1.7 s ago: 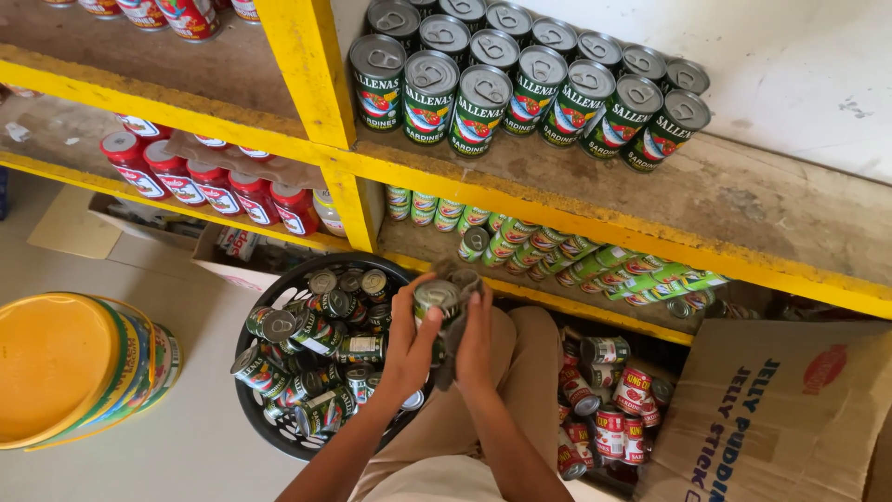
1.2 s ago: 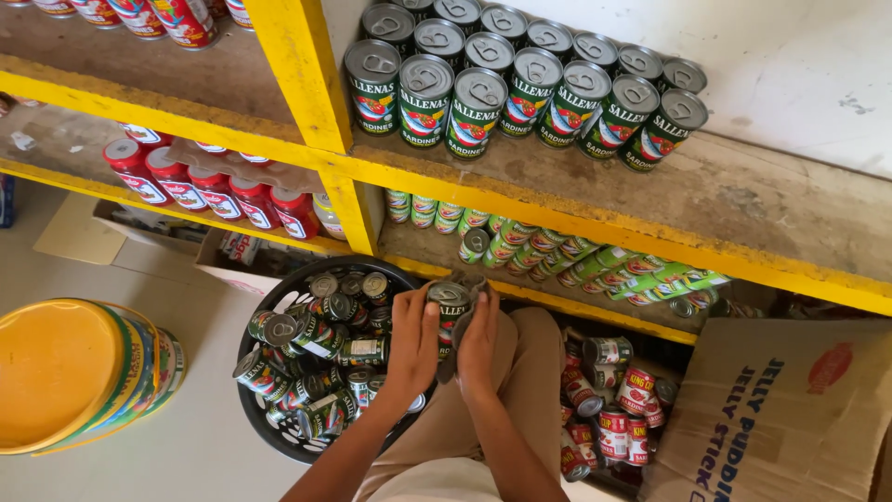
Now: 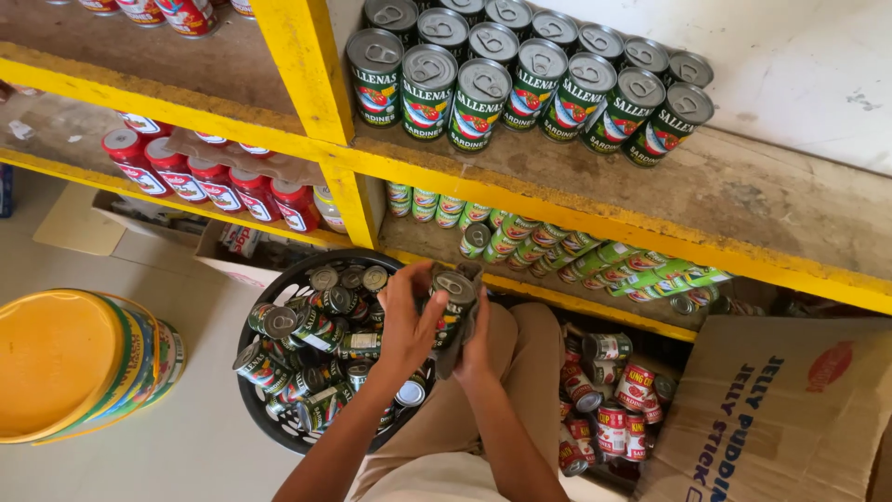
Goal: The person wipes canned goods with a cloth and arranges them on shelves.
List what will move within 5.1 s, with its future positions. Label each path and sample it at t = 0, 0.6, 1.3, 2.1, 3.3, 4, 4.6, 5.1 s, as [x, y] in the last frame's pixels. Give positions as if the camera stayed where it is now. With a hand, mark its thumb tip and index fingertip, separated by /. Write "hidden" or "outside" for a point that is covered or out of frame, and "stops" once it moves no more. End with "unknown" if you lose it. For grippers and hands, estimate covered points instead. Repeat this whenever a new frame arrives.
green Sallenas sardine can: [449, 300] [418, 293] [456, 332] [444, 316] [399, 293] [462, 257] [546, 134] [540, 109]
gray wiping cloth: [464, 321] [451, 303] [465, 287] [466, 339] hidden hidden [347, 358] [347, 358]
left hand: [446, 296]/[431, 269] [436, 299]/[415, 277] [475, 361]/[454, 305] [466, 336]/[435, 290] [399, 285]/[394, 264] [478, 290]/[456, 223] [552, 174]/[547, 80] [541, 144]/[539, 62]
right hand: [486, 295]/[454, 283] [454, 310]/[460, 291] [482, 292]/[450, 288] [481, 309]/[455, 299] [359, 386]/[354, 362] [463, 316]/[488, 249] [525, 184]/[558, 154] [513, 156]/[548, 121]

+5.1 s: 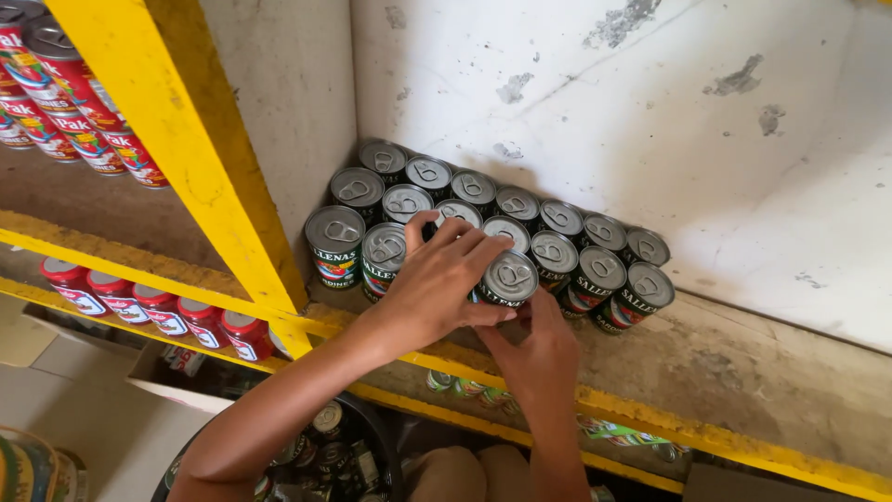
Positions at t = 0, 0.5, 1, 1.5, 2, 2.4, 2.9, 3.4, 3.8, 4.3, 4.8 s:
green Sallenas sardine can: [227, 459] [227, 459] [227, 459] [227, 459] [227, 459] [227, 459] [227, 459] [227, 459] [227, 459] [227, 459] [233, 439]
gray wiping cloth: outside outside outside outside outside outside outside outside outside [308, 479] [358, 458]
left hand: [508, 320]/[506, 243] [501, 323]/[501, 247] [499, 328]/[502, 251] [499, 327]/[503, 250] [482, 343]/[480, 270] [451, 351]/[443, 284] [480, 300]/[492, 266] [447, 319]/[455, 282] [339, 409]/[328, 383] [253, 458]/[260, 418] [241, 456]/[237, 412]
right hand: [481, 319]/[516, 288] [477, 326]/[507, 292] [474, 329]/[506, 293] [476, 330]/[507, 299] [480, 341]/[515, 295] [471, 317]/[507, 296] [472, 316]/[503, 291] [477, 336]/[511, 308] [338, 470]/[338, 449] [321, 501]/[308, 476] [377, 439]/[372, 423]

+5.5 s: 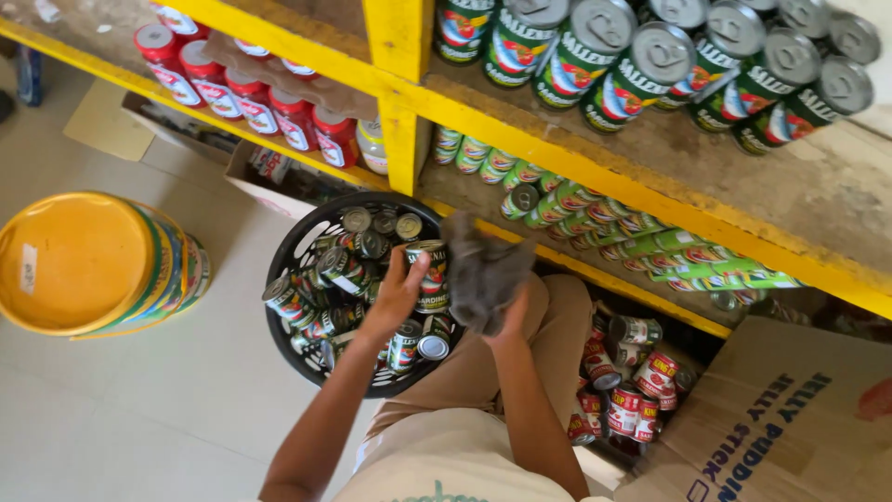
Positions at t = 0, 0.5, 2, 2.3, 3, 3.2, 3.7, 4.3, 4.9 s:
green Sallenas sardine can: [428, 275] [468, 277] [517, 292] [510, 289] [491, 271] [491, 269] [543, 296] [523, 290] [507, 284]
gray wiping cloth: [484, 275] [492, 269] [513, 255] [516, 256] [515, 262] [521, 262] [504, 244] [533, 265] [537, 263]
left hand: [427, 259]/[418, 247] [463, 270]/[449, 261] [491, 276]/[469, 249] [495, 290]/[470, 260] [468, 265]/[459, 256] [467, 261]/[460, 250] [502, 282]/[482, 247] [492, 275]/[485, 258] [472, 267]/[472, 252]
right hand: [515, 275]/[490, 246] [491, 254]/[500, 235] [536, 258]/[497, 250] [531, 260]/[515, 248] [507, 253]/[507, 235] [506, 261]/[512, 238] [531, 258]/[494, 250] [534, 262]/[521, 245] [518, 262]/[522, 242]

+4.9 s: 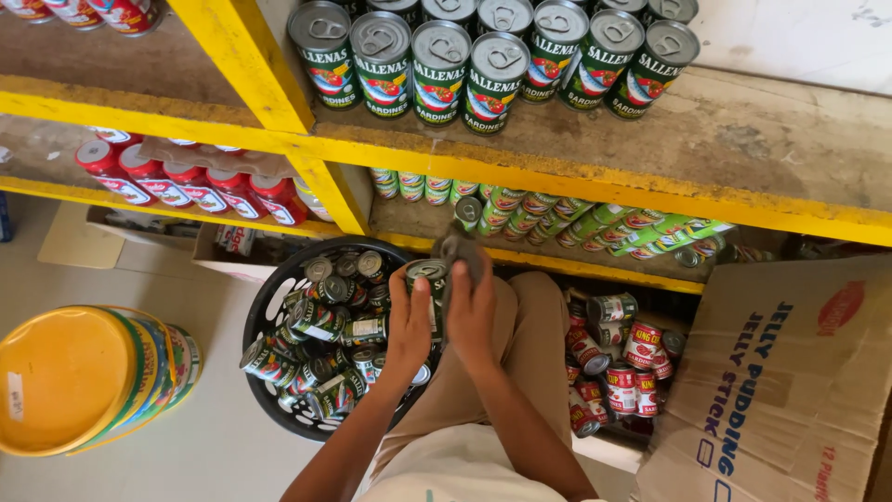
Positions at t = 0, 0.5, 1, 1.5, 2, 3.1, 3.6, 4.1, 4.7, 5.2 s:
green Sallenas sardine can: [426, 286] [447, 295] [440, 286] [436, 291] [435, 291] [436, 293] [431, 289] [447, 285] [420, 281] [434, 301]
gray wiping cloth: [461, 262] [472, 266] [474, 267] [468, 265] [463, 269] [468, 268] [461, 286] [467, 299] [456, 290] [461, 286]
left hand: [420, 281]/[421, 267] [448, 292]/[432, 263] [438, 282]/[429, 260] [431, 280]/[428, 260] [432, 286]/[425, 260] [436, 291]/[430, 267] [437, 295]/[427, 266] [462, 304]/[428, 261] [421, 283]/[422, 262] [456, 322]/[435, 270]
right hand: [459, 266]/[462, 248] [488, 274]/[461, 270] [478, 264]/[472, 253] [466, 265]/[467, 252] [470, 270]/[461, 263] [466, 268]/[468, 252] [467, 284]/[461, 272] [482, 276]/[458, 268] [454, 287]/[462, 268] [467, 286]/[470, 268]

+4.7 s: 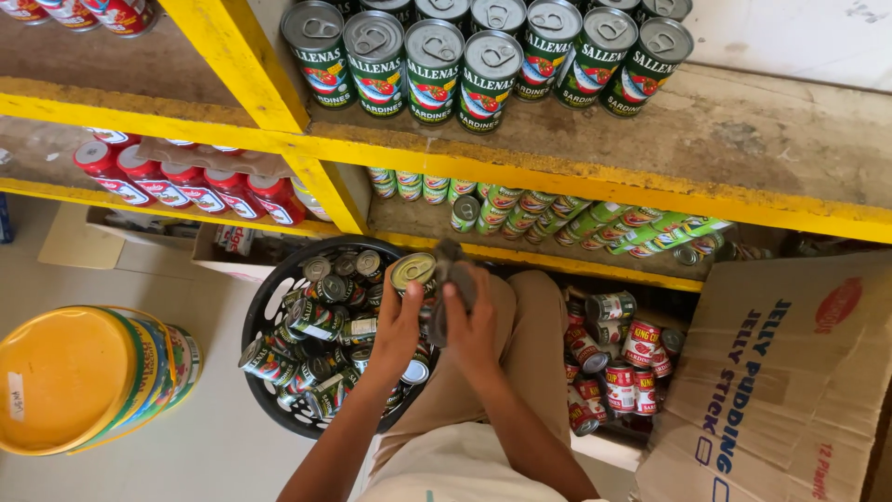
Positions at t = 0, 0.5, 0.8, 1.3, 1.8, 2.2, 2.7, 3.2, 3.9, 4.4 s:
green Sallenas sardine can: [414, 280] [428, 301] [425, 300] [421, 298] [418, 300] [421, 302] [426, 305] stops
left hand: [414, 282]/[415, 261] [450, 321]/[428, 269] [442, 320]/[426, 267] [433, 313]/[424, 268] [428, 312]/[419, 270] [436, 317]/[424, 270] [441, 321]/[427, 274] stops
right hand: [448, 287]/[456, 267] [460, 285]/[462, 267] [439, 318]/[432, 297] [440, 325]/[442, 305] [434, 327]/[432, 307] [440, 317]/[437, 297] [445, 323]/[438, 303] [449, 306]/[458, 288] [443, 293]/[450, 277] [446, 309]/[447, 290]

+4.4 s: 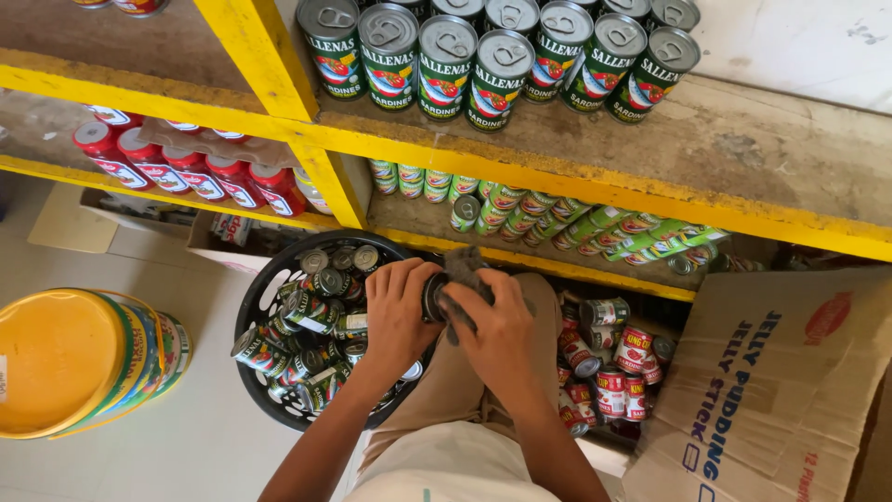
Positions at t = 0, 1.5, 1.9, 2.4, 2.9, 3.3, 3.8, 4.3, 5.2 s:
green Sallenas sardine can: [431, 297] [415, 298] [418, 283] [417, 287] [451, 306] [452, 291] [423, 285] [428, 286] [450, 294]
gray wiping cloth: [463, 283] [484, 292] [446, 279] [453, 280] [456, 274] [467, 314] [448, 294] [456, 287] [479, 283]
left hand: [441, 315]/[435, 268] [415, 279]/[408, 263] [420, 275]/[415, 265] [425, 285]/[413, 271] [459, 308]/[434, 271] [457, 307]/[426, 274] [421, 291]/[413, 272] [425, 283]/[417, 264] [435, 287]/[435, 265]
right hand: [449, 307]/[451, 287] [505, 282]/[502, 272] [445, 287]/[452, 263] [441, 300]/[450, 272] [480, 271]/[442, 276] [481, 280]/[450, 276] [457, 278]/[462, 263] [457, 273]/[465, 256] [482, 278]/[484, 263]

